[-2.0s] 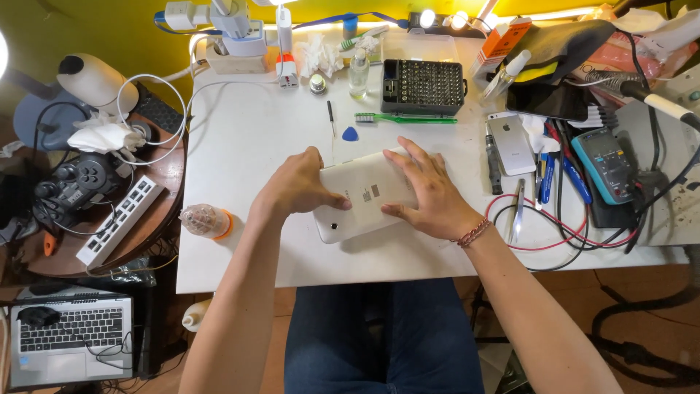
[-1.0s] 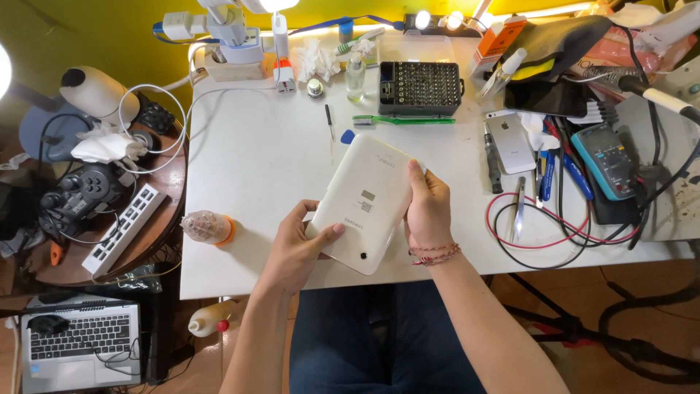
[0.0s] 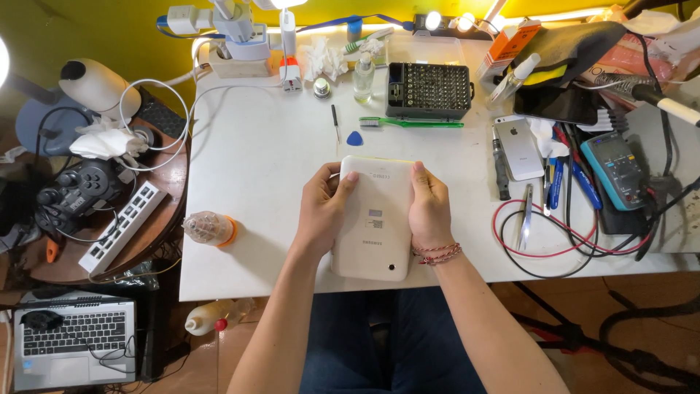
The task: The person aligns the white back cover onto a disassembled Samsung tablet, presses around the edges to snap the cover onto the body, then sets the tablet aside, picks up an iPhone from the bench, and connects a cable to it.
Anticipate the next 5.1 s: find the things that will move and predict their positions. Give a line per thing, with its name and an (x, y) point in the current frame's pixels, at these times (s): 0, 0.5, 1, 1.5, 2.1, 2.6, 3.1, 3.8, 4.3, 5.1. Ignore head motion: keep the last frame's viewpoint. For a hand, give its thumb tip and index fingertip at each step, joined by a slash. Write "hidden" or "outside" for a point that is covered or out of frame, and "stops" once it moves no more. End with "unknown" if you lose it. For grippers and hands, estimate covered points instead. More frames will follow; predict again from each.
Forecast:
left hand: (355, 175)/(357, 169) (346, 166)/(353, 170) (345, 164)/(352, 169) (357, 166)/(361, 177) (344, 157)/(359, 172) (345, 152)/(361, 169) (343, 156)/(357, 167) (343, 156)/(355, 163) (353, 164)/(352, 162) (352, 165)/(352, 169)
right hand: (419, 166)/(405, 190) (416, 165)/(405, 194) (416, 163)/(405, 194) (389, 162)/(386, 181) (397, 164)/(391, 175) (405, 164)/(396, 173) (404, 152)/(382, 165) (414, 158)/(394, 180) (402, 169)/(398, 188) (403, 159)/(396, 178)

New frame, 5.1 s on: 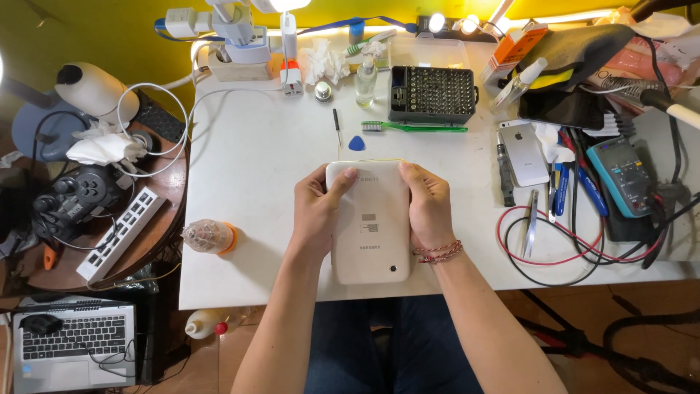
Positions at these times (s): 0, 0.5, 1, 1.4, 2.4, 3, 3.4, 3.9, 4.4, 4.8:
left hand: (354, 171)/(355, 174) (354, 172)/(355, 174) (357, 170)/(358, 173) (350, 166)/(356, 172) (342, 159)/(353, 176) (350, 162)/(357, 173) (341, 171)/(346, 182) (351, 169)/(354, 175) stops
right hand: (406, 164)/(399, 184) (405, 163)/(395, 178) (394, 161)/(391, 175) (372, 163)/(376, 173) (362, 159)/(366, 167) (363, 161)/(371, 172) (371, 166)/(369, 178) (368, 164)/(370, 177) (363, 162)/(363, 174) (356, 164)/(363, 176)

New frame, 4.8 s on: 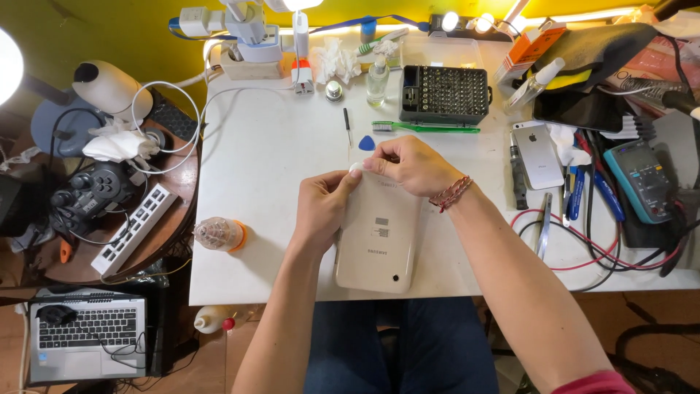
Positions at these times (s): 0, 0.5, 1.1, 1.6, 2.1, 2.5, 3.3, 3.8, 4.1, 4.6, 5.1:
white Samsung tablet with back cover: (381, 227) (382, 225) (381, 223) (389, 219) (393, 218) (399, 215) (396, 212) (377, 199) (372, 196) (363, 195) (359, 193)
left hand: (364, 170)/(365, 177) (360, 169)/(365, 175) (359, 165)/(364, 174) (371, 190)/(370, 199) (374, 196)/(372, 200) (369, 218)/(366, 224) (359, 208)/(361, 203) (335, 195)/(344, 191) (343, 201)/(338, 195) (339, 209)/(331, 197) (336, 210)/(326, 195)
right hand: (368, 163)/(375, 175) (366, 159)/(377, 173) (380, 156)/(388, 174) (379, 148)/(380, 161) (368, 156)/(381, 168) (380, 147)/(394, 165) (383, 130)/(395, 145) (401, 238)/(393, 211) (399, 233)/(392, 207) (401, 224)/(389, 206) (413, 212)/(388, 202)

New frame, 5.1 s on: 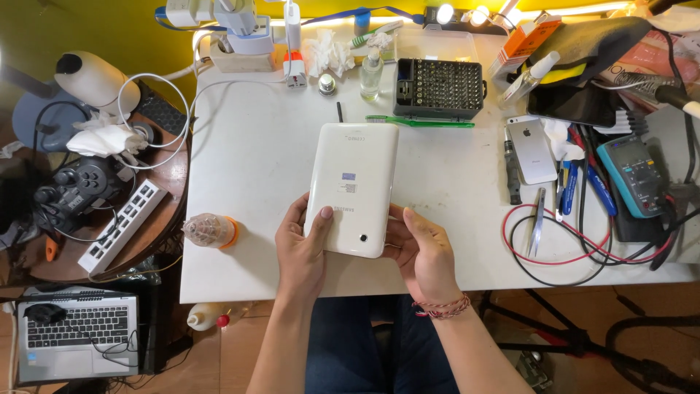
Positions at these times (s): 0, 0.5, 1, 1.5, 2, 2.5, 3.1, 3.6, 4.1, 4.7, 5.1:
white Samsung tablet with back cover: (351, 189) (333, 202) (372, 259) (375, 222) (379, 238) (381, 240) (385, 232) (385, 226) (382, 207) (385, 242) (383, 241)
left hand: (327, 206)/(318, 192) (332, 234)/(307, 223) (291, 233)/(293, 220) (362, 200)/(361, 198) (385, 193)/(384, 202) (381, 193)/(379, 202) (375, 213)/(374, 217) (379, 209)/(377, 213) (364, 199)/(366, 204) (357, 189)/(361, 197) (356, 187)/(360, 195)
right hand: (405, 208)/(380, 198) (381, 241)/(376, 226) (425, 211)/(408, 217) (410, 165)/(404, 177) (398, 171)/(395, 192) (402, 154)/(415, 189) (411, 161)/(429, 197) (437, 145)/(433, 193) (416, 142)/(430, 180) (377, 178)/(379, 189) (377, 177)/(380, 188)

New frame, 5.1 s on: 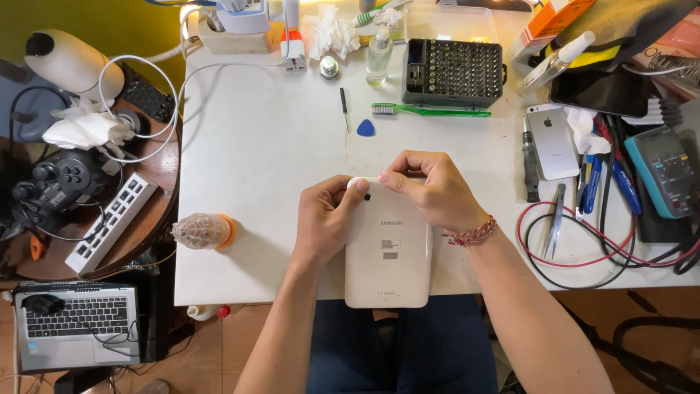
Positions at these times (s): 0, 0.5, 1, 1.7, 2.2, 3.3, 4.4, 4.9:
white Samsung tablet with back cover: (388, 243) (388, 245) (384, 235) (390, 201) (392, 183) (384, 198) (408, 188) (404, 181)
left hand: (359, 183)/(364, 191) (357, 186)/(366, 191) (341, 176)/(356, 181) (379, 192)/(373, 186) (361, 200)/(362, 201) (364, 212)/(337, 200) (451, 194)/(454, 192) (444, 190)/(439, 194)
right hand: (383, 174)/(386, 186) (370, 177)/(379, 187) (396, 149)/(380, 167) (402, 192)/(403, 197) (413, 167)/(404, 166) (417, 233)/(417, 217) (464, 207)/(469, 196) (457, 193)/(461, 187)

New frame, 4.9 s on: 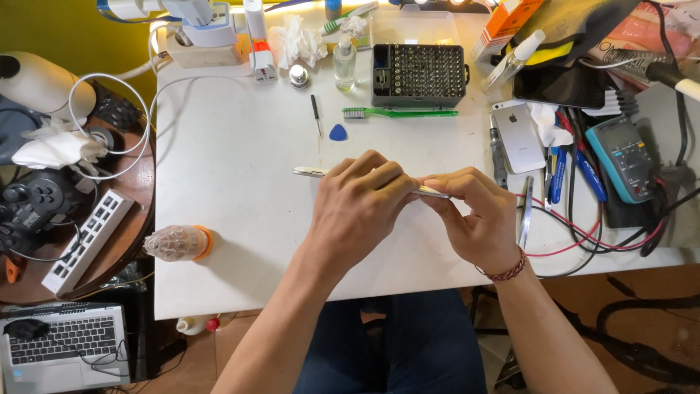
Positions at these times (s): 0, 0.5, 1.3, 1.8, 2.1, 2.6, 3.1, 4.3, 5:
left hand: (411, 189)/(405, 194) (402, 190)/(403, 188) (389, 186)/(390, 183) (388, 183)/(386, 188) (392, 181)/(393, 182) (389, 171)/(390, 175) (371, 168)/(372, 166) (328, 182)/(323, 163) (322, 198)/(324, 176)
right hand: (424, 192)/(427, 186) (420, 187)/(421, 183) (401, 188)/(403, 177) (404, 181)/(408, 181) (401, 178)/(403, 173) (405, 171)/(405, 172) (383, 169)/(383, 163) (372, 177)/(366, 182) (337, 191)/(336, 187)

